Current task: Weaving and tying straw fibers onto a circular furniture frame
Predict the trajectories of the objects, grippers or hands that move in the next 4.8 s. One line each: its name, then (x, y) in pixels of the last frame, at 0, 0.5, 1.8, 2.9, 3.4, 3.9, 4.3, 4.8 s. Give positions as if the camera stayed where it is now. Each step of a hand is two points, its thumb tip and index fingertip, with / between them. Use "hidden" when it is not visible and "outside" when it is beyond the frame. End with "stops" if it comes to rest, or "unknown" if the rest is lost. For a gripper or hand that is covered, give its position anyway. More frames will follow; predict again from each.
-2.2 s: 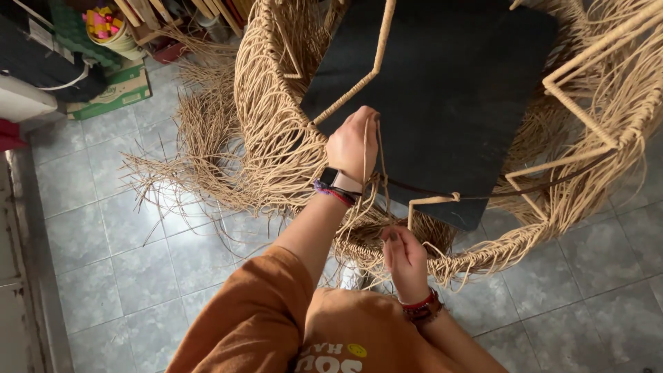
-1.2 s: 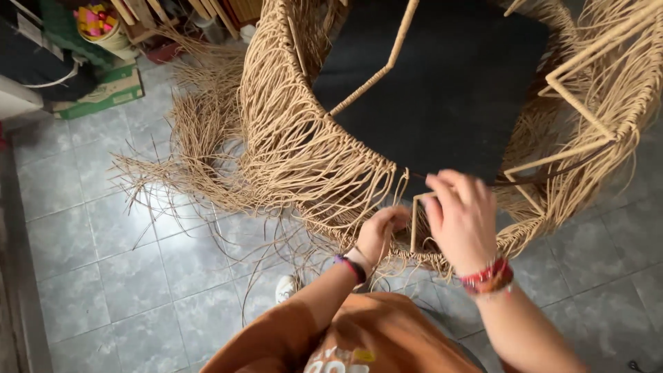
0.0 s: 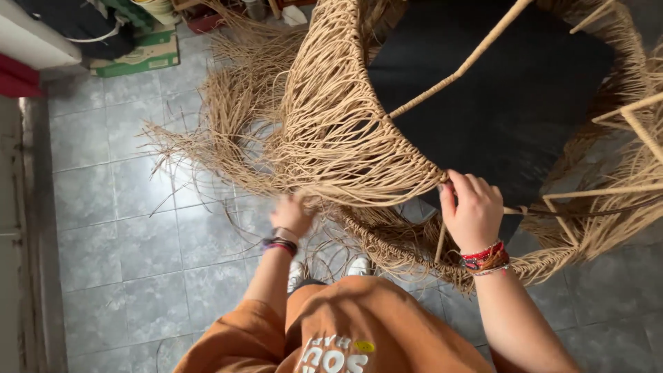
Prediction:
left hand: (318, 211)/(309, 197) (289, 181)/(284, 177) outside outside outside outside outside outside
right hand: (442, 184)/(448, 172) (421, 198)/(449, 168) outside outside outside outside outside outside

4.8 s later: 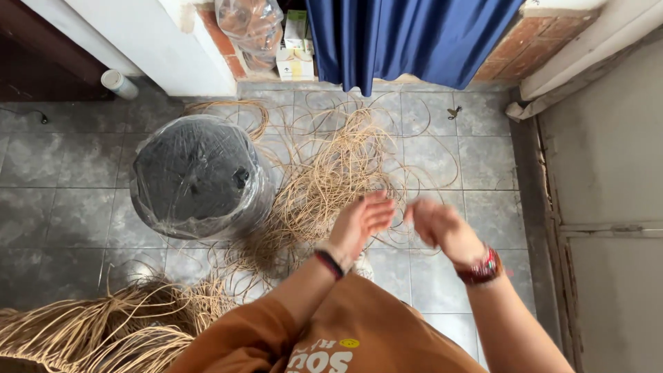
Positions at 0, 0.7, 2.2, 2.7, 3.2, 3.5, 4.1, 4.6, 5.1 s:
long tan straw strand: (399, 223) (381, 220) (383, 215) (372, 205) (383, 179) (371, 194) (372, 196) (404, 224) (419, 194)
left hand: (366, 197)/(384, 195) (358, 174)/(375, 170) (350, 154)/(365, 153) (355, 208)/(368, 212) (341, 182)/(357, 177) (355, 176)/(376, 166) (303, 150)/(326, 155) (400, 236)/(401, 205) (338, 236)/(323, 192)
right hand: (422, 210)/(405, 217) (406, 248)/(389, 246) (409, 240)/(398, 242) (388, 200)/(374, 181) (405, 192)/(393, 201) (391, 217)/(383, 223) (431, 223)/(425, 230) (406, 228)/(405, 231) (443, 192)/(450, 200)

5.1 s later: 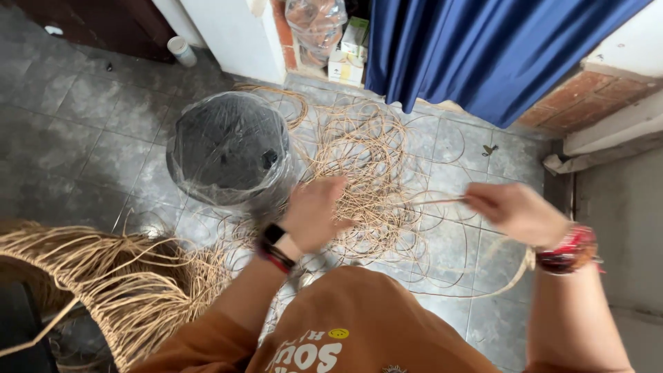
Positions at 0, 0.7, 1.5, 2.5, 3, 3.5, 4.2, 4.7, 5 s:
long tan straw strand: (440, 201) (295, 221) (96, 361) outside outside outside outside outside outside
left hand: (353, 221)/(348, 178) (302, 240)/(279, 207) outside outside outside outside outside outside outside
right hand: (464, 203)/(469, 214) (302, 222)/(301, 219) (75, 306)/(84, 298) outside outside outside outside outside outside

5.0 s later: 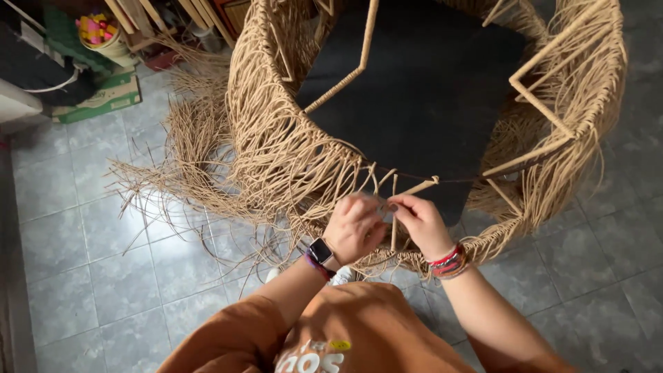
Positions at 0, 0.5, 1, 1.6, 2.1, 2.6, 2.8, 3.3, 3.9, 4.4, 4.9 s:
long tan straw strand: (385, 186) (375, 190) (371, 187) (371, 186) (367, 189) (367, 187) (364, 192) (367, 187) (364, 186) (361, 189) (365, 184)
left hand: (384, 224)/(377, 221) (378, 240)/(384, 237) (385, 234)/(390, 248) (374, 264)/(372, 269) (389, 248)/(392, 247) (382, 233)/(390, 232) (370, 253)/(368, 253) (372, 226)/(379, 226) (366, 237)/(376, 225) (356, 241)/(349, 244) (347, 207)/(348, 208)
right hand: (390, 207)/(383, 204) (382, 206)/(378, 200) (378, 204)/(370, 196) (381, 204)/(371, 192) (383, 206)/(371, 192) (374, 210)/(366, 192) (371, 209)/(364, 193) (375, 206)/(366, 195) (366, 207)/(361, 191) (367, 202)/(361, 190) (374, 203)/(364, 214)

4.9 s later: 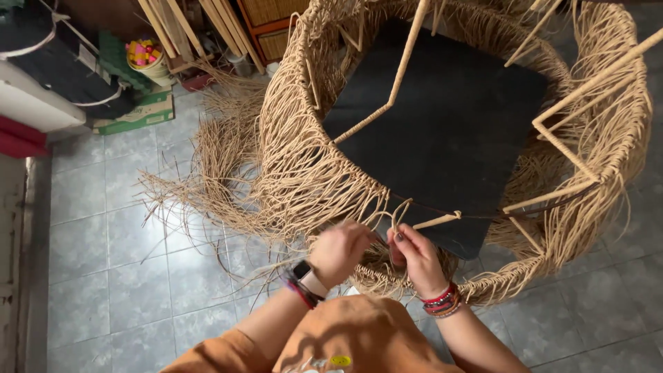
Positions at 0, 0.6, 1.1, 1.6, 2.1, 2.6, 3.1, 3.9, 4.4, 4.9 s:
long tan straw strand: (388, 216) (406, 208) (410, 207) (398, 224) (362, 227) (366, 238) hidden hidden hidden hidden
left hand: (369, 237)/(370, 238) (380, 144)/(377, 167) (376, 124)/(378, 140) (381, 250)/(376, 280) (313, 262)/(333, 274) (282, 253)/(289, 273) (325, 351)/outside outside outside unknown
right hand: (397, 235)/(386, 245) (412, 229)/(400, 232) (416, 253)/(405, 261) (380, 274)/(382, 282) (393, 199)/(393, 188) (395, 221)/(400, 198) (317, 364)/(320, 349) outside outside unknown

